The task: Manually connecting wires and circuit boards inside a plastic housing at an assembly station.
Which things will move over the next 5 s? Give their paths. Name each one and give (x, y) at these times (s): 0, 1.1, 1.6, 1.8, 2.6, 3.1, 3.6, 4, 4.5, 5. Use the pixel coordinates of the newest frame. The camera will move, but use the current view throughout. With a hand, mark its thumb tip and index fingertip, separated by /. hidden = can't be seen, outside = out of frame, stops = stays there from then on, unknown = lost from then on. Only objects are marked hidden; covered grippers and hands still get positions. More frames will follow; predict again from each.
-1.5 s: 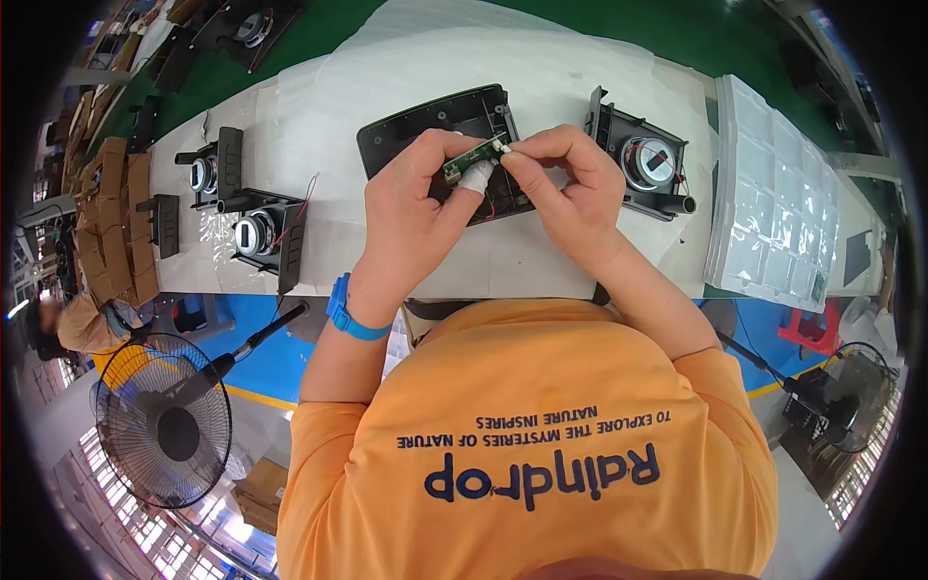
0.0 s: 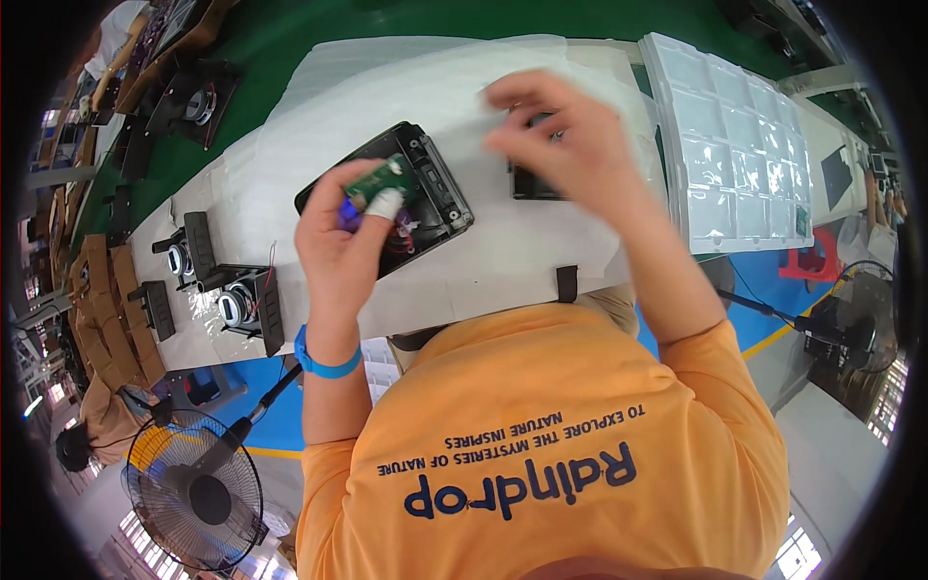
green circuit board: (381, 184) (435, 197) (436, 200) (438, 204) (454, 206) (463, 212) (455, 212) (455, 213) (447, 205) (429, 209)
left hand: (389, 197)/(379, 168) (428, 222)/(429, 163) (435, 227)/(426, 166) (441, 232)/(430, 168) (447, 238)/(445, 179) (449, 252)/(463, 187) (443, 248)/(452, 188) (440, 244)/(450, 187) (435, 239)/(441, 181) (436, 246)/(424, 175)
right hand: (491, 141)/(491, 99) (542, 185)/(554, 178) (503, 219)/(494, 195) (489, 233)/(482, 210) (484, 226)/(491, 223) (488, 225)/(497, 225) (483, 223)/(488, 217) (478, 226)/(484, 216) (472, 220)/(475, 210) (582, 192)/(581, 159)

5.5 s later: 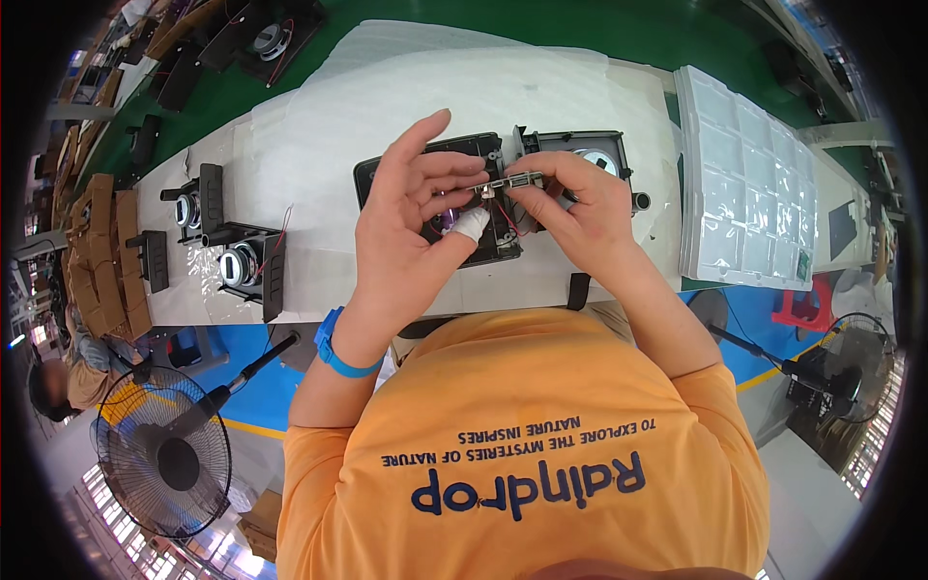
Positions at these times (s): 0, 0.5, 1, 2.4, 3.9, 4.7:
black plastic housing with battery: (438, 200) (438, 200) (438, 200) (517, 10) outside outside
green circuit board: (508, 183) (508, 184) (512, 197) outside outside outside
black panel with speaker: (583, 167) (583, 167) (583, 167) (647, 39) (681, 8) (681, 8)
black panel with speaker: (271, 41) (271, 41) (271, 41) (271, 41) (435, 44) (582, 185)
black plastic housing with battery: (226, 39) (226, 39) (226, 39) (226, 39) (226, 39) (260, 4)
left hand: (469, 224)/(445, 117) (451, 209)/(439, 126) (466, 210)/(456, 152) (504, 69)/(524, 48) (437, 42)/outside (262, 29)/(254, 9)
right hand: (516, 193)/(513, 169) (516, 191)/(509, 172) (519, 196)/(509, 182) (675, 47)/(678, 41) (617, 127)/(605, 79) (631, 163)/(631, 149)

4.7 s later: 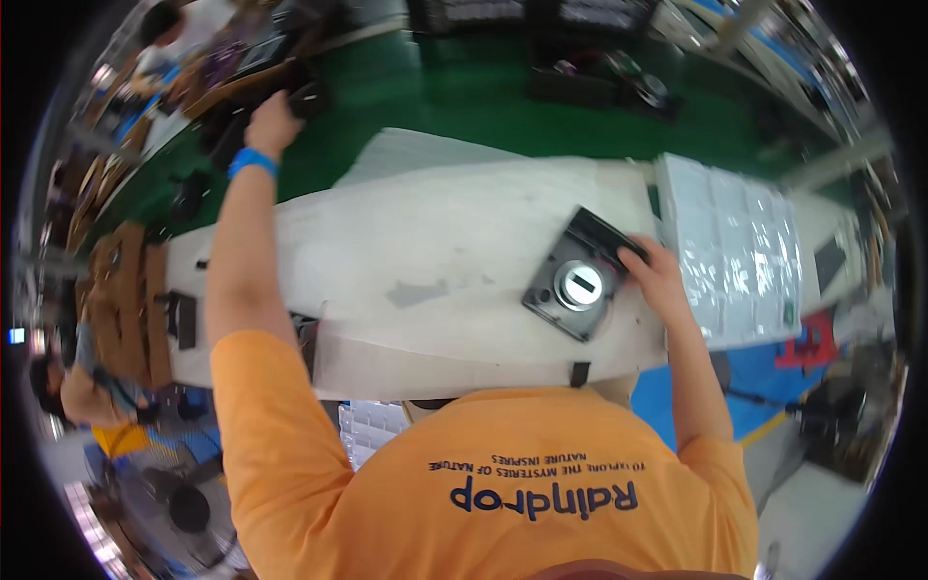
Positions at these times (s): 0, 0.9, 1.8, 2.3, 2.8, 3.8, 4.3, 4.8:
black panel with speaker: (579, 280) (637, 256) (605, 263) stops
black plastic housing with battery: (294, 96) (402, 260) (422, 328) (418, 329) (452, 326) (440, 328) stops
green circuit board: (790, 313) hidden hidden (780, 307) (806, 298) (493, 265) (503, 263) (493, 255)
left hand: (295, 120)/(287, 98) (332, 278)/(351, 271) (333, 345)/(346, 326) (368, 395)/(373, 367) (439, 346)/(419, 285) (447, 314)/(456, 281) (445, 300)/(452, 273) (454, 294)/(459, 282)
right hand: (621, 255)/(620, 242) (619, 204)/(582, 190) (762, 239)/(761, 220) (777, 305)/(783, 308) (801, 294)/(793, 288) (503, 250)/(494, 260) (508, 261)/(504, 256) (501, 257)/(500, 237)

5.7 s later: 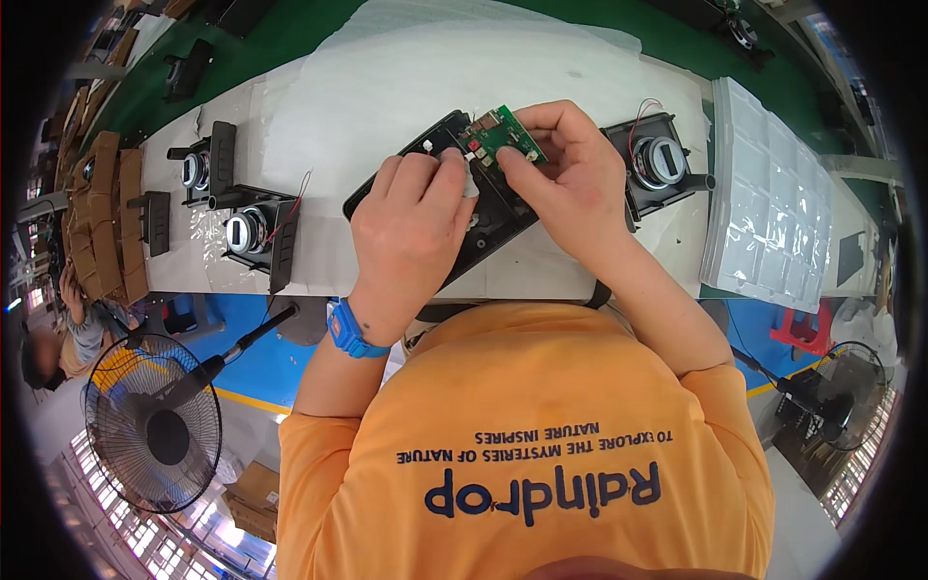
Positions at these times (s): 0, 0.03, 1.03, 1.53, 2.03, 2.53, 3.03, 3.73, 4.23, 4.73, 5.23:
green circuit board: (500, 141) (501, 141) (494, 159) (490, 149) (497, 160) (503, 145) (504, 150) (490, 166) (486, 165) (484, 166) (479, 175)
left hand: (455, 189)/(457, 158) (455, 189)/(457, 158) (452, 187)/(459, 157) (449, 175)/(444, 153) (451, 177)/(458, 158) (440, 164)/(428, 145) (454, 177)/(455, 161) (446, 174)/(445, 170) (443, 172)/(444, 170) (440, 171)/(440, 164) (436, 179)/(442, 171)
right hand: (503, 158)/(508, 127) (502, 157)/(506, 127) (485, 170)/(486, 136) (489, 167)/(497, 133) (495, 177)/(502, 153) (504, 158)/(515, 141) (502, 166)/(515, 146) (493, 177)/(493, 160) (493, 177)/(489, 157) (487, 176)/(488, 157) (484, 185)/(485, 167)

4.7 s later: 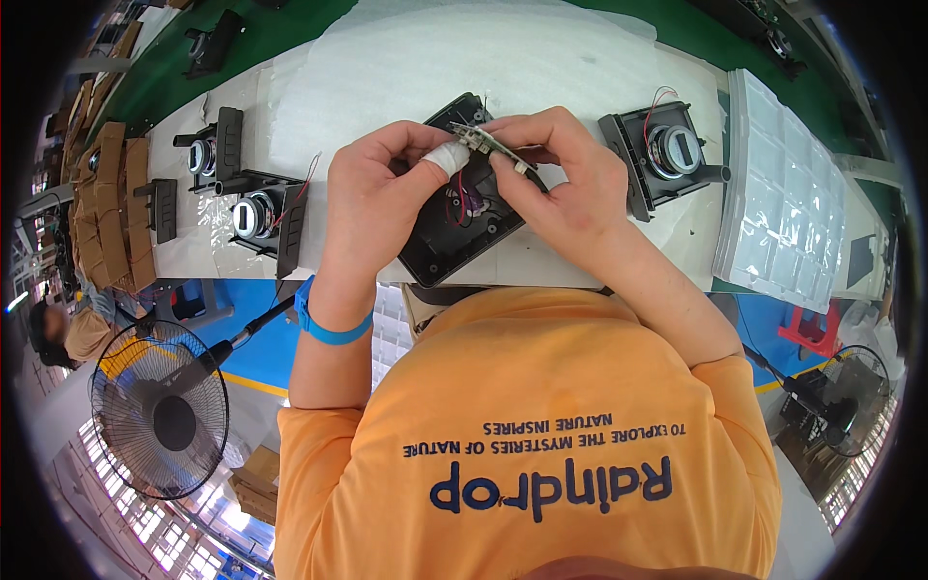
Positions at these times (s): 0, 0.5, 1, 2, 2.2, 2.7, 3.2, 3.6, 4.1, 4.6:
green circuit board: (496, 149) (490, 158) (480, 122) (439, 141) (422, 141) (444, 142) (473, 145) (476, 158) stops
left hand: (451, 155)/(450, 147) (446, 162)/(452, 154) (445, 149)/(419, 110) (429, 175)/(430, 117) (421, 168)/(411, 115) (450, 175)/(451, 110) (465, 178)/(485, 113) (474, 181)/(497, 117) (466, 185)/(489, 125) (466, 182)/(491, 140)
right hand: (499, 160)/(500, 140) (496, 169)/(497, 151) (488, 143)/(475, 118) (482, 128)/(481, 114) (476, 133)/(479, 112) (498, 143)/(500, 132) (512, 150)/(513, 139) (512, 151)/(517, 147) (506, 154)/(515, 145) (513, 162)/(523, 153)

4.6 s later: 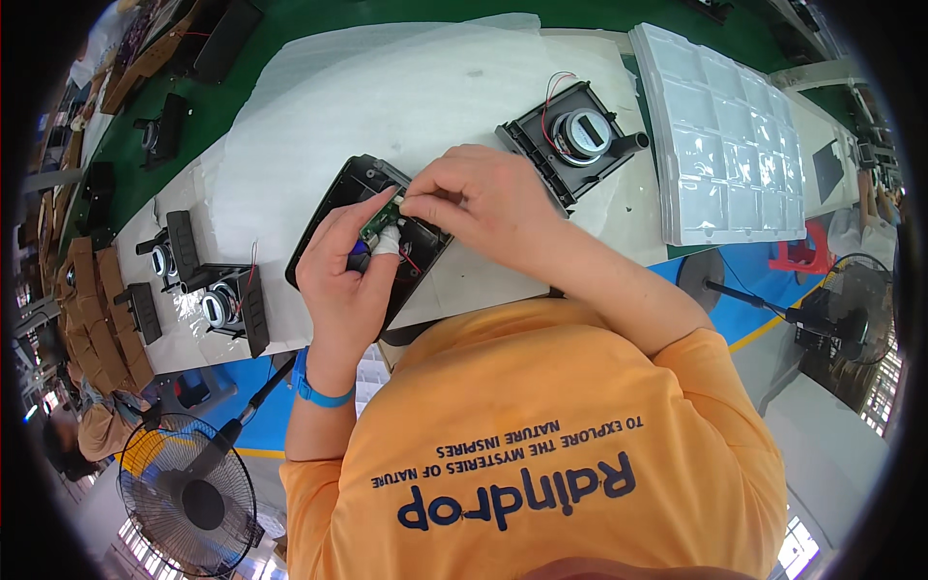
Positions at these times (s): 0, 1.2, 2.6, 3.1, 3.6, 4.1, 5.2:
black panel with speaker: (576, 139) (543, 154) stops
green circuit board: (383, 219) (380, 207) (410, 226) (410, 231) (402, 223) (423, 230) (412, 204)
left hand: (378, 239)/(385, 195) (376, 245)/(367, 174) (405, 251)/(401, 202) (408, 254)/(401, 206) (412, 255)/(391, 202) (416, 254)/(421, 212) (406, 243)/(395, 198)
right hand: (412, 209)/(420, 196) (439, 219)/(427, 197) (434, 229)/(436, 184) (431, 228)/(433, 183) (434, 227)/(438, 191) (432, 222)/(439, 188) (434, 220)/(439, 174)

